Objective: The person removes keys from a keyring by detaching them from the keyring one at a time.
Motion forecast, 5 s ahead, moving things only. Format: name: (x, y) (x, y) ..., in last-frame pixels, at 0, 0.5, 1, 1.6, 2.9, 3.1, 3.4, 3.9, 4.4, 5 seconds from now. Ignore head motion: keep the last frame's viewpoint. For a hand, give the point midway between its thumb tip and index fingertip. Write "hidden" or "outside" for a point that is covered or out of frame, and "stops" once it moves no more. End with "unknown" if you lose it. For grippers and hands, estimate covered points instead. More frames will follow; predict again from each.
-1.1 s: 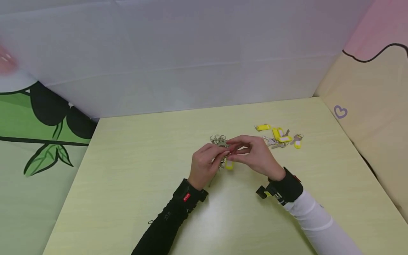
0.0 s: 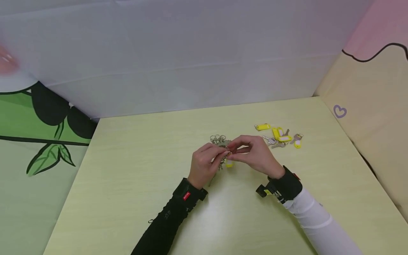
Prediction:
large metal key organizer ring with small clips: (220, 151) (220, 151) (221, 151) (220, 151) (217, 155) (218, 155) (218, 155) (220, 151) (216, 150) (211, 146)
key with yellow tag: (229, 162) (231, 159) (243, 144) (263, 142) (256, 143) (255, 143) (255, 143) (258, 143) (258, 143) hidden
key with yellow tag: hidden hidden hidden hidden hidden hidden (216, 164) (225, 172) (231, 162) (241, 150)
left hand: (222, 152) (221, 152) (221, 151) (220, 152) (228, 166) (226, 169) (215, 170) (219, 159) (218, 154) (214, 149)
right hand: (222, 153) (223, 151) (237, 138) (259, 135) (251, 139) (249, 139) (248, 139) (237, 146) (218, 164) (226, 147)

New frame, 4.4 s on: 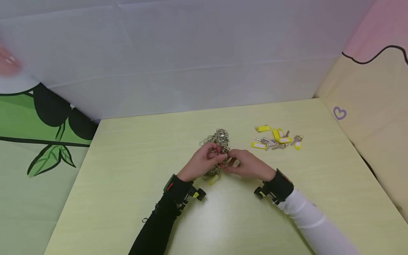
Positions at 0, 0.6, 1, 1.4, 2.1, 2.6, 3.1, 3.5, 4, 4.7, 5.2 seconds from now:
key with yellow tag: (231, 163) (241, 151) (237, 150) (238, 150) (232, 158) (232, 157) (233, 157) (233, 156) (233, 156) (232, 160) (230, 163)
right hand: (219, 165) (227, 148) (225, 151) (225, 151) (225, 151) (227, 146) (225, 147) (226, 147) (227, 147) (225, 152) (223, 152)

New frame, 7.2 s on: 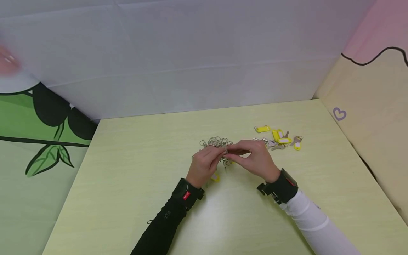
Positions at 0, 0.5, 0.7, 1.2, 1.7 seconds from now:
key with yellow tag: (230, 162) (231, 161) (233, 159) (251, 135) hidden
right hand: (220, 154) (221, 154) (224, 151) (249, 135) unknown

